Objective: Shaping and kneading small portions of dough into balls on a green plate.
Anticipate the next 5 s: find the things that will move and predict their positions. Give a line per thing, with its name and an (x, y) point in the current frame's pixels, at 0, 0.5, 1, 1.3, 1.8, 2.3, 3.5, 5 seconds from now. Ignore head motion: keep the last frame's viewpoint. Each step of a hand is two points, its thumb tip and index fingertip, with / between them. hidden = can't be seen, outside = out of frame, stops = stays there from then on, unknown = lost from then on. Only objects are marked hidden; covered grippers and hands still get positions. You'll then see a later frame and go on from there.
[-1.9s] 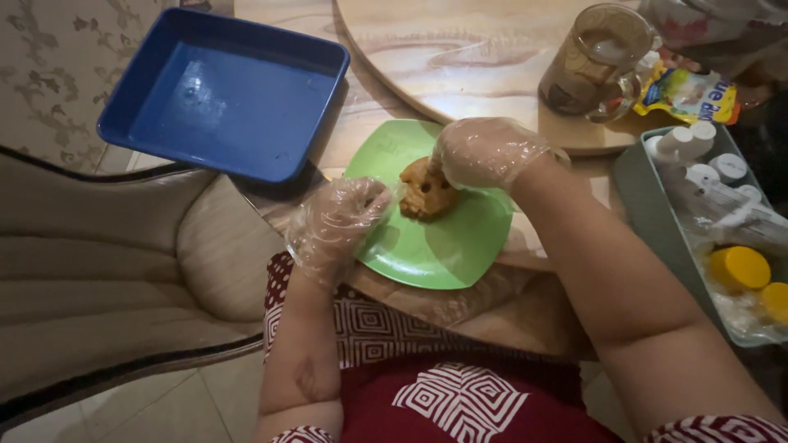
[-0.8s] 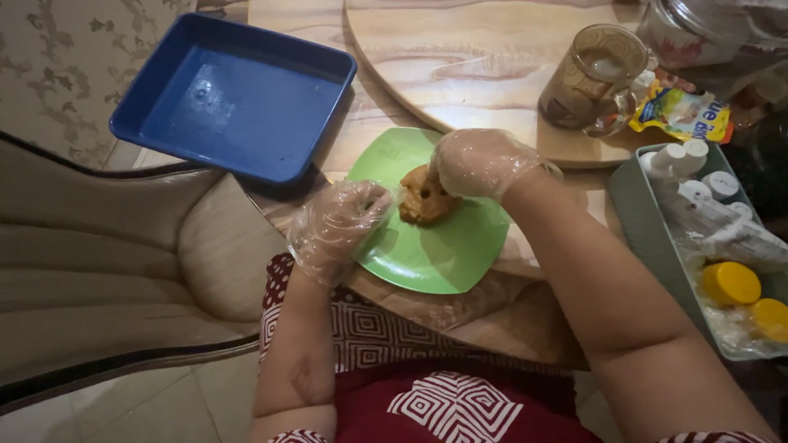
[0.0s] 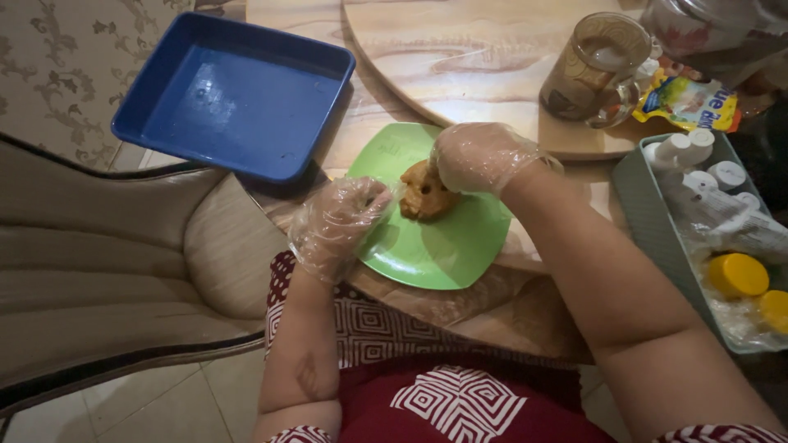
left hand: (395, 185)/(389, 190) (390, 185)/(390, 194) (393, 184)/(393, 192) (393, 189)/(389, 195) (394, 181)/(391, 190) (399, 208)/(392, 206) (397, 200)/(390, 197) (394, 191)/(389, 194)
right hand: (444, 188)/(439, 174) (444, 182)/(442, 171) (446, 183)/(439, 178) (458, 188)/(454, 178) (443, 192)/(447, 180) (441, 191)/(429, 187) (440, 185)/(441, 174) (459, 193)/(464, 182)

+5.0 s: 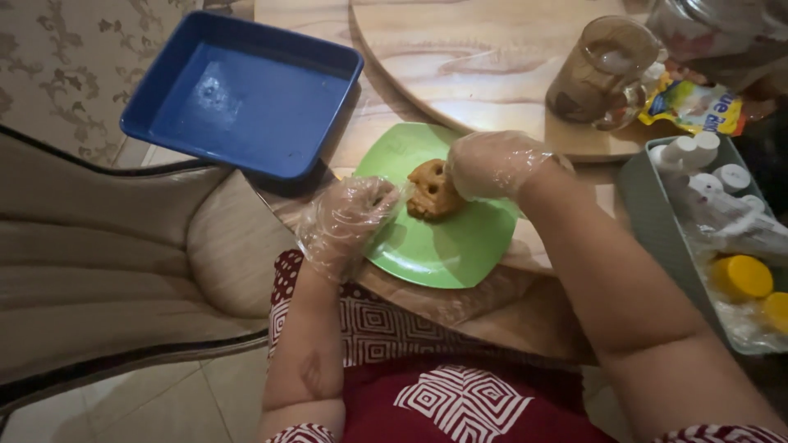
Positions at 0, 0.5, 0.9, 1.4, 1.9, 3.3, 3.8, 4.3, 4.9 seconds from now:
left hand: (400, 191)/(395, 194) (399, 202)/(397, 200) (395, 214)/(392, 196) (399, 212)/(394, 209) (401, 198)/(395, 204) (399, 206)/(389, 213) (398, 199)/(382, 214) (400, 190)/(382, 206) (404, 195)/(387, 212)
right hand: (465, 193)/(470, 182) (451, 207)/(469, 187) (463, 157)/(442, 167) (409, 202)/(412, 187) (420, 179)/(426, 190) (396, 188)/(406, 186) (397, 187)/(399, 191) (395, 176)/(387, 191) (392, 177)/(388, 189)

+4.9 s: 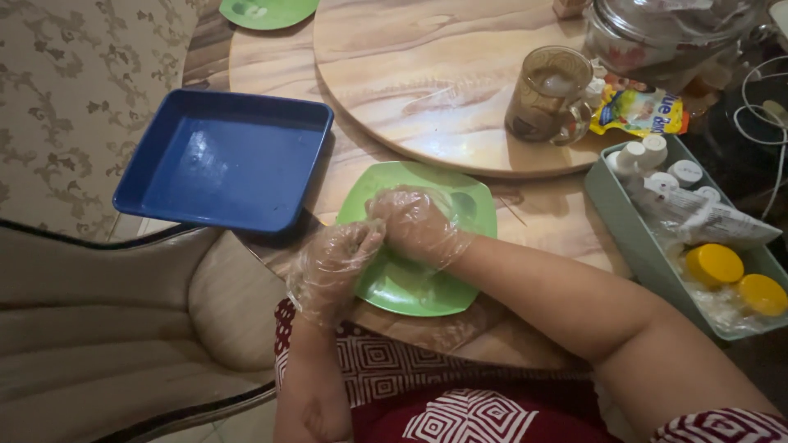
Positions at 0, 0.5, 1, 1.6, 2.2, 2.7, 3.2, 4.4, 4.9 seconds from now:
left hand: (387, 231)/(374, 249) (383, 229)/(374, 250) (383, 232)/(374, 248) (384, 232)/(376, 245) (374, 230)/(369, 244) (374, 250)/(377, 238) (369, 245)/(378, 235) (375, 264)/(375, 247) (370, 264)/(378, 250)
right hand: (374, 216)/(373, 228) (374, 210)/(375, 229) (363, 220)/(378, 226) (369, 213)/(378, 223) (369, 223)/(386, 199) (405, 261)/(388, 234) (400, 242)/(410, 229) (399, 242)/(418, 244) (405, 223)/(416, 235)

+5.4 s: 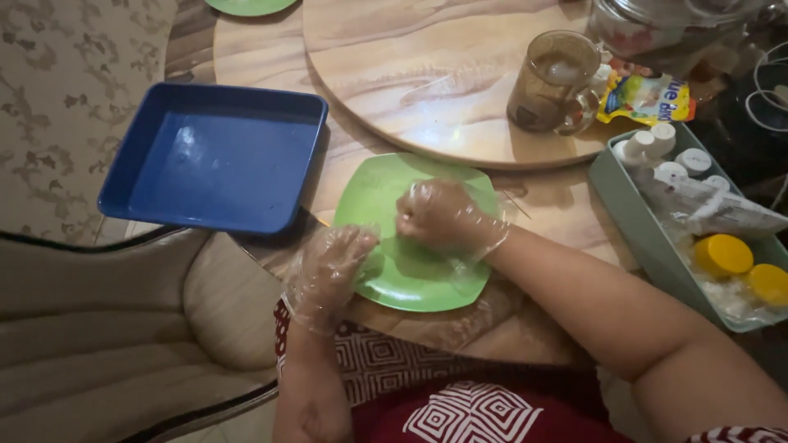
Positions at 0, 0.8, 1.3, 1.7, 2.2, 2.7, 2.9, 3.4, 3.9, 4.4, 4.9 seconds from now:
right hand: (399, 221)/(419, 225) (404, 206)/(422, 216) (404, 203)/(420, 214) (403, 202)/(419, 215) (400, 201)/(419, 214) (401, 202)/(420, 214) (402, 203)/(422, 212) (404, 202)/(423, 212) (401, 207)/(418, 215) stops

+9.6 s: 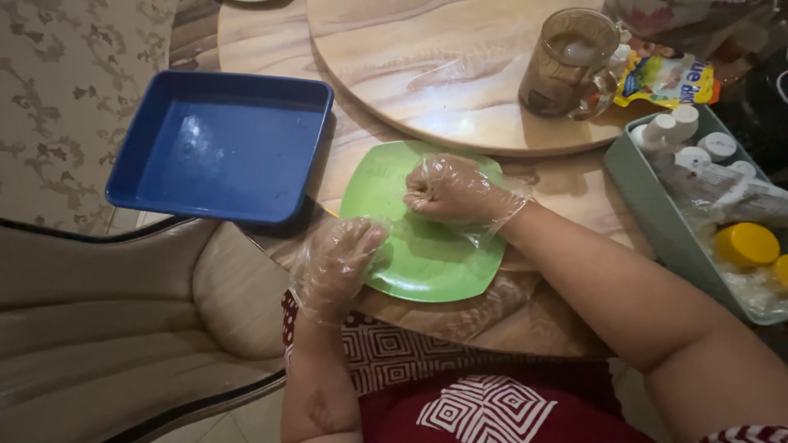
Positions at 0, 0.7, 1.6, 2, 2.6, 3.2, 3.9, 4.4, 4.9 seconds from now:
left hand: (366, 250)/(381, 232) (369, 251)/(383, 233) (370, 246)/(383, 229) (367, 245)/(382, 225) (368, 243)/(383, 228) (368, 245)/(381, 228) (371, 244)/(384, 228) (379, 249)/(381, 232) (385, 245)/(388, 229)

